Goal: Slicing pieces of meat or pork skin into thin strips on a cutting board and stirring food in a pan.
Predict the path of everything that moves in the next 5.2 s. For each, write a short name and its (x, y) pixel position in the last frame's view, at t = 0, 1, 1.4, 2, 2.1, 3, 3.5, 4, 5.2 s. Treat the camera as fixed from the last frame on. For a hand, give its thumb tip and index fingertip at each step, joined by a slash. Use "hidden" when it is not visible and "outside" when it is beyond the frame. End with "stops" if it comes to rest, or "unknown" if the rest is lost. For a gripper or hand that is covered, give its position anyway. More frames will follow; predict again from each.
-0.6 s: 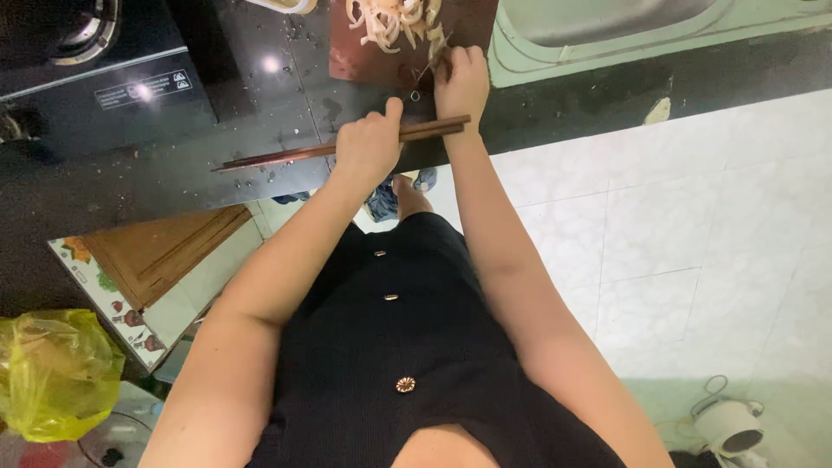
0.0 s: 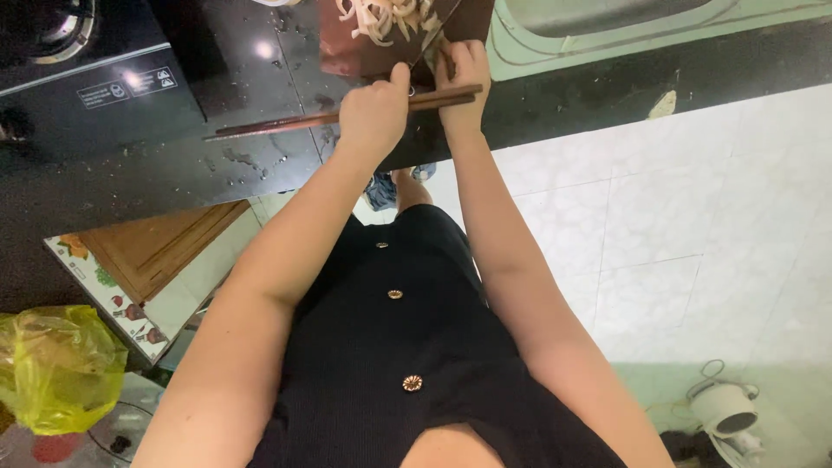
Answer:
pair of long wooden chopsticks: (348, 113) (338, 140) (336, 143) (373, 99) (363, 103) (349, 105) (344, 108) (344, 113) (360, 106)
kitchen knife: (430, 43) (431, 67) (436, 70) (451, 43) (441, 48) (437, 42) (431, 38) (427, 39) (446, 44)
left hand: (394, 92)/(393, 83) (388, 123)/(388, 112) (386, 128)/(386, 118) (419, 83)/(421, 70) (411, 86)/(413, 73) (398, 91)/(399, 82) (392, 90)/(394, 74) (392, 91)/(389, 82) (408, 94)/(411, 83)

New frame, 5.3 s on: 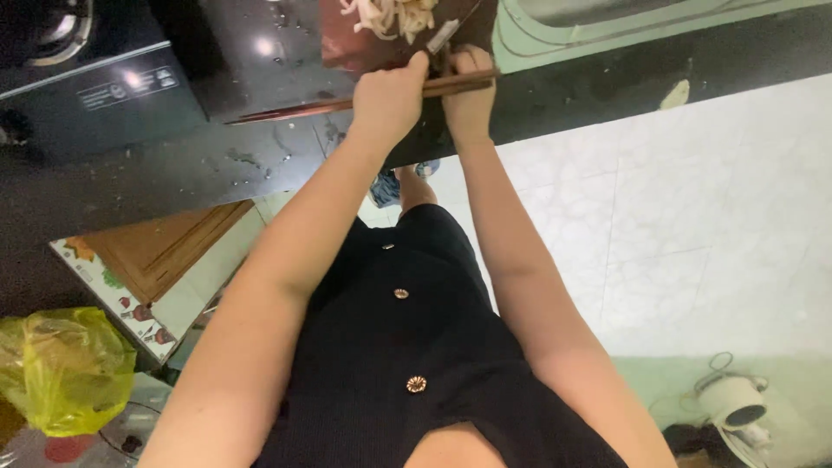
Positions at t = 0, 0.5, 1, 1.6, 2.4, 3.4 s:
pair of long wooden chopsticks: (363, 101) (345, 110) (362, 109) (346, 73) (280, 79) (334, 107)
kitchen knife: (450, 32) (422, 46) (454, 43) (389, 14) outside outside
piece of pork skin: (446, 44) (447, 48) (449, 47) (425, 28) hidden hidden
pile of sliced pork skin strips: (393, 14) (393, 14) (393, 14) (393, 14) (359, 9) outside
left hand: (413, 79)/(415, 68) (393, 96)/(392, 77) (412, 94)/(413, 83) (390, 48)/(374, 38) (316, 47)/(296, 19) (381, 81)/(368, 44)
right hand: (446, 61)/(452, 59) (458, 59)/(461, 52) (453, 57)/(459, 60) (452, 34)/(461, 14) (372, 40)/outside outside

